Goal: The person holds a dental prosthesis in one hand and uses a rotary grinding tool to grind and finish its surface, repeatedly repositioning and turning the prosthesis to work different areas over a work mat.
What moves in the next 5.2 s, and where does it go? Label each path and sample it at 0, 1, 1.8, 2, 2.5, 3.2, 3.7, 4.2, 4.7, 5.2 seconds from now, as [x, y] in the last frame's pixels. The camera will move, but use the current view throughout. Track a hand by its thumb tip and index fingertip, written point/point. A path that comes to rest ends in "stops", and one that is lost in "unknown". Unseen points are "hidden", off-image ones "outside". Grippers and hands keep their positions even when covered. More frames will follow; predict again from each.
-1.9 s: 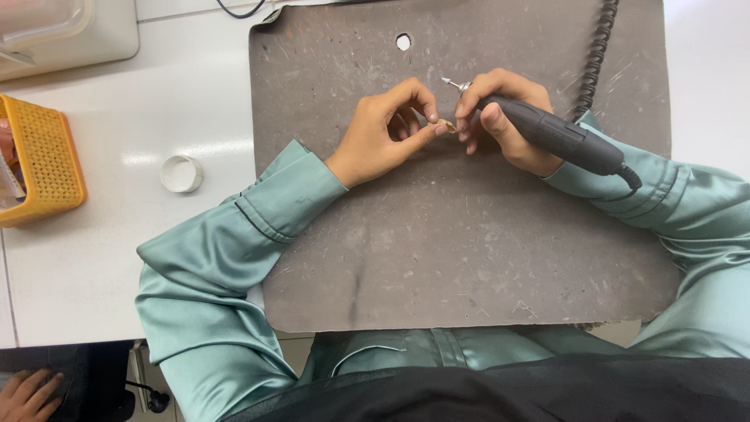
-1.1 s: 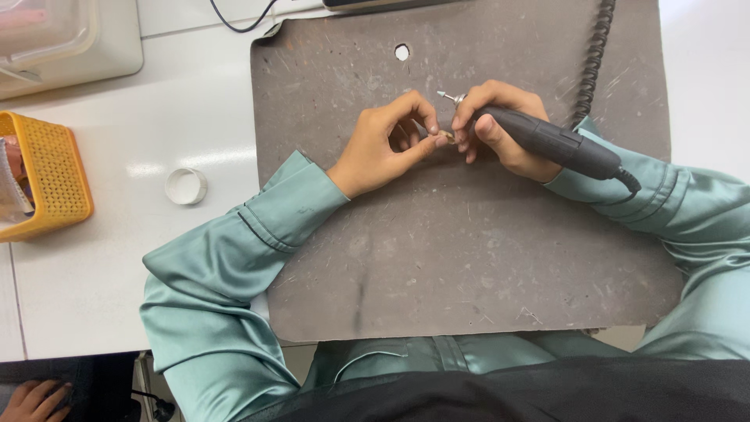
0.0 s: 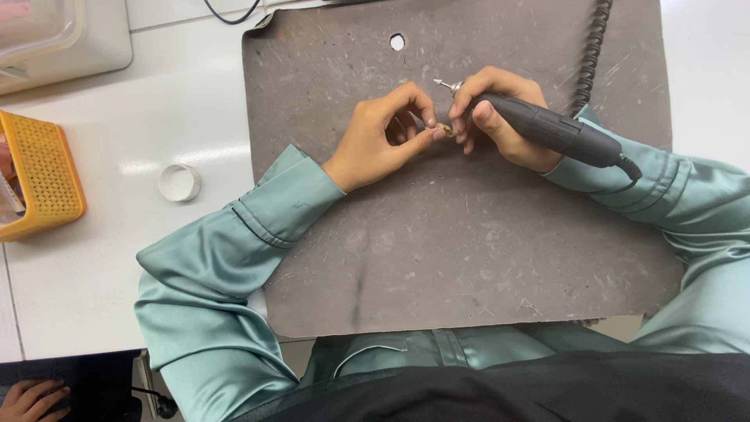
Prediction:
ivory dental bridge prosthesis: [445, 129] [442, 115] [440, 118] [441, 117] [439, 118] [437, 115] [434, 109] [436, 109] [434, 114] [436, 117]
black rotary grinding handpiece: [544, 127] [559, 130] [559, 135] [562, 136] [561, 136] [564, 134] [561, 136] [561, 135] [562, 136] [566, 138]
left hand: [446, 133]/[429, 121] [435, 129]/[417, 122] [438, 140]/[420, 124] [438, 140]/[420, 124] [436, 134]/[422, 114] [431, 124]/[409, 122] [438, 135]/[424, 122] [439, 136]/[422, 117] [442, 139]/[428, 90] [441, 142]/[431, 97]
right hand: [461, 103]/[439, 104] [487, 92]/[453, 87] [486, 100]/[460, 94] [488, 107]/[465, 102] [488, 110]/[463, 102] [492, 100]/[466, 96] [486, 107]/[463, 101] [485, 108]/[462, 103] [486, 114]/[462, 103] [487, 111]/[466, 111]

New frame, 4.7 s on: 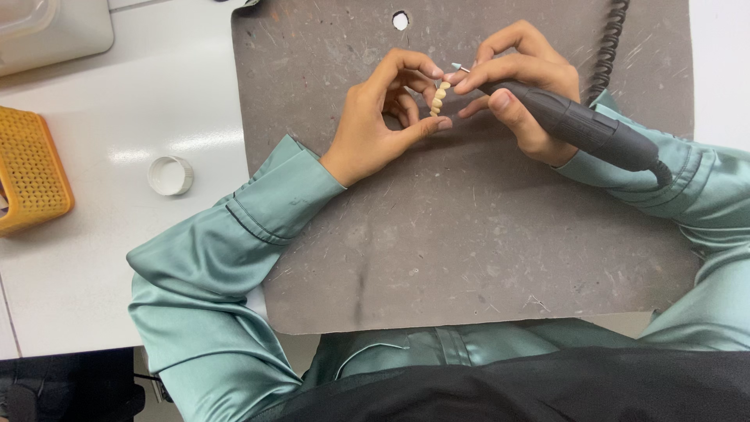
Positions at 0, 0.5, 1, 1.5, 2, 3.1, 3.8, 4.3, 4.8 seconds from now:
ivory dental bridge prosthesis: [438, 100] [440, 102] [442, 108] [441, 105] [446, 106] [441, 108] [439, 110] [441, 105] [433, 114]
black rotary grinding handpiece: [574, 123] [578, 125] [573, 141] [549, 170] [546, 166] [554, 163] stops
left hand: [446, 125]/[432, 74] [445, 129]/[435, 81] [445, 133]/[435, 92] [446, 126]/[437, 105] [448, 124]/[436, 110] [447, 130]/[436, 118] [445, 131]/[438, 122] [442, 128]/[443, 122] [431, 121]/[424, 133]
right hand: [493, 99]/[467, 87] [495, 96]/[472, 96] [488, 120]/[474, 103] [470, 145]/[487, 126] [465, 141]/[483, 125] [471, 138]/[487, 119] [476, 138]/[488, 116] [477, 138]/[492, 113] [478, 144]/[491, 120]

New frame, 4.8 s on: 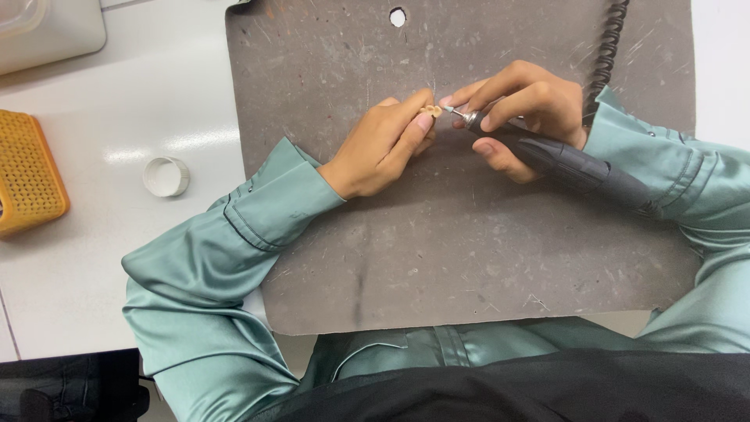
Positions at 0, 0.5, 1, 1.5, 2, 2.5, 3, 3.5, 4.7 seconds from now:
left hand: [430, 118]/[423, 131] [438, 119]/[452, 130] [436, 118]/[455, 100] [432, 105]/[451, 106] [433, 111]/[450, 125] [436, 109]/[448, 128] [435, 112]/[447, 131] [435, 113]/[448, 130] [438, 113]/[445, 124]

